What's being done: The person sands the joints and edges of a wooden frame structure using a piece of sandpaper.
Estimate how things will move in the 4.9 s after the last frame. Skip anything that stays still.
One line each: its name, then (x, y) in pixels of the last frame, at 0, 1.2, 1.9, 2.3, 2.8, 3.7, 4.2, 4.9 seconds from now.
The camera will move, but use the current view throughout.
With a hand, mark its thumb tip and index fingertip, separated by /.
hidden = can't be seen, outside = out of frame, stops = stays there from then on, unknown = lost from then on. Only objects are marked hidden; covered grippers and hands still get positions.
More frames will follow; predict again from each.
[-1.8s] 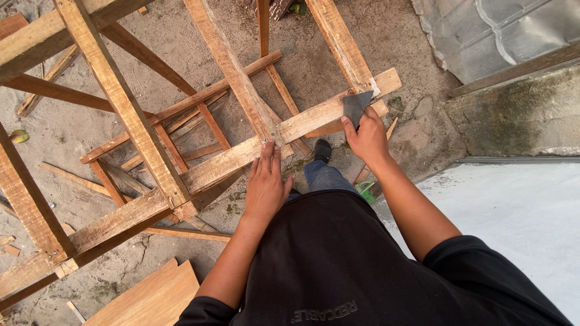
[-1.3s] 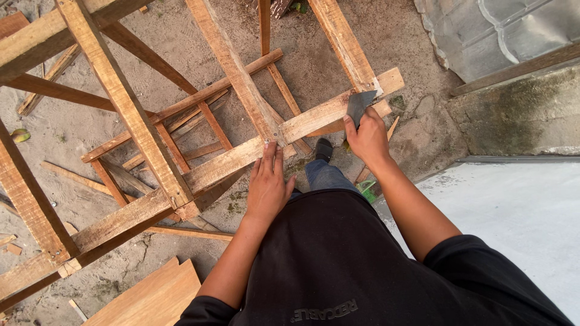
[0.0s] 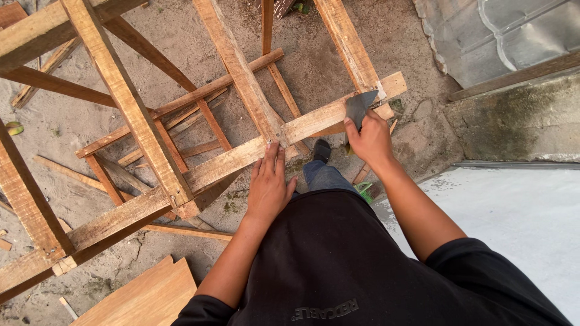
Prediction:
folded gray and yellow sandpaper: (360, 105) (364, 99) (363, 107) (361, 116) (360, 117) (364, 118) (353, 121) (344, 121)
right hand: (341, 116)/(359, 126) (347, 109)/(365, 116) (344, 123)/(359, 130) (346, 127)/(367, 131) (346, 132)/(364, 134) (347, 125)/(361, 133) (343, 130)/(356, 132) (333, 134)/(344, 133)

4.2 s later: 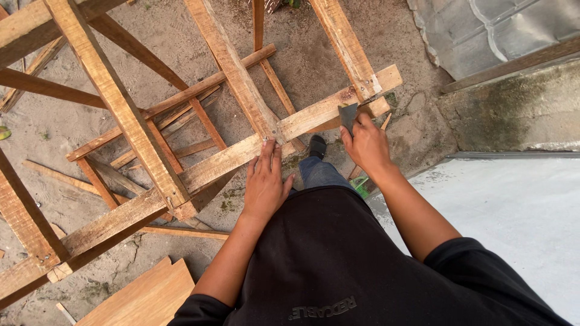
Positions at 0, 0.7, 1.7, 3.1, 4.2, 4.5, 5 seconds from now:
folded gray and yellow sandpaper: (348, 116) (340, 116) (331, 108) (340, 103) (319, 113) (308, 118) (298, 122)
right hand: (338, 125)/(352, 127) (329, 130)/(340, 128) (319, 123)/(343, 125) (329, 116)/(346, 115) (313, 130)/(333, 126) (302, 135)/(323, 136) (285, 136)/(292, 135)

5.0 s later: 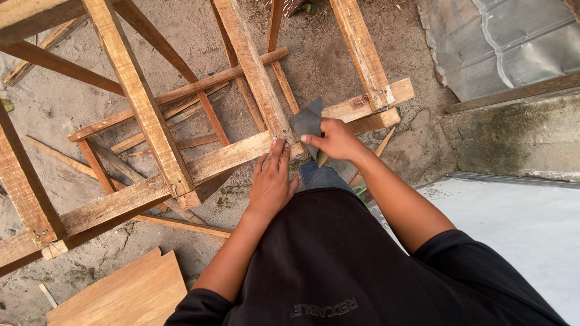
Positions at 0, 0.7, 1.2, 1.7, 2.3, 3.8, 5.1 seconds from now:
folded gray and yellow sandpaper: (308, 125) (314, 128) (313, 128) (312, 127) (312, 128) (284, 128) (273, 112)
left hand: (298, 178)/(287, 145) (300, 178)/(288, 146) (300, 178)/(288, 145) (300, 177)/(287, 145) (300, 177)/(286, 145) (319, 158)/(290, 151) (321, 158)/(292, 151)
right hand: (294, 137)/(301, 137) (308, 140)/(322, 145) (308, 143)/(322, 142) (309, 140)/(321, 139) (309, 140)/(316, 139) (290, 121)/(272, 134) (292, 115)/(264, 122)

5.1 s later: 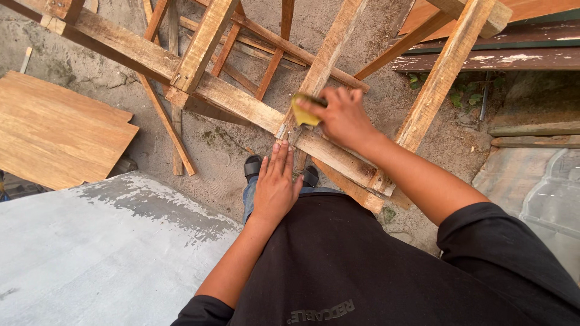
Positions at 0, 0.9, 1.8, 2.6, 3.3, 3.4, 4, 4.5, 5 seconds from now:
folded gray and yellow sandpaper: (306, 109) (311, 103) (303, 122) (312, 101) (305, 111) (310, 94) (315, 90) (311, 103) (313, 101)
right hand: (316, 126)/(292, 108) (322, 114)/(300, 101) (317, 128)/(292, 116) (323, 116)/(302, 99) (318, 125)/(300, 110) (320, 112)/(304, 92) (317, 111)/(316, 98) (315, 119)/(319, 112) (312, 123)/(323, 115)

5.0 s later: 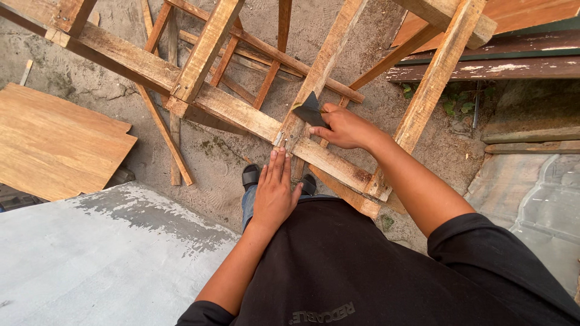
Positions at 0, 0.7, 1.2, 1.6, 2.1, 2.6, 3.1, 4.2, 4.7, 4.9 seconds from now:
folded gray and yellow sandpaper: (309, 110) (319, 90) (301, 119) (313, 94) (301, 118) (306, 109) (299, 114) (295, 107) (291, 119) (297, 103)
right hand: (308, 131)/(320, 124) (315, 116)/(330, 117) (308, 137)/(318, 136) (311, 123)/(316, 122) (307, 143)/(318, 143) (311, 138)/(311, 134) (317, 141)/(309, 121) (309, 139)/(299, 111) (307, 148)/(298, 122) (310, 132)/(303, 105)

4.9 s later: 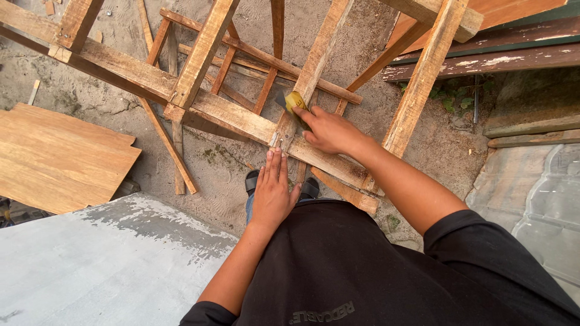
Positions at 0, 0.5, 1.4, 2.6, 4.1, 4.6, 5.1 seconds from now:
folded gray and yellow sandpaper: (292, 105) (294, 106) (285, 138) (293, 145) (327, 168) (326, 167) (315, 162)
left hand: (299, 185)/(282, 154) (300, 184)/(282, 154) (300, 184)/(281, 155) (293, 183)/(279, 154) (273, 179)/(283, 159) stops
right hand: (306, 133)/(298, 107) (308, 136)/(300, 109) (304, 164)/(294, 141) (304, 173)/(300, 145) (310, 190)/(331, 169) (314, 195)/(330, 174) (302, 188)/(318, 168)

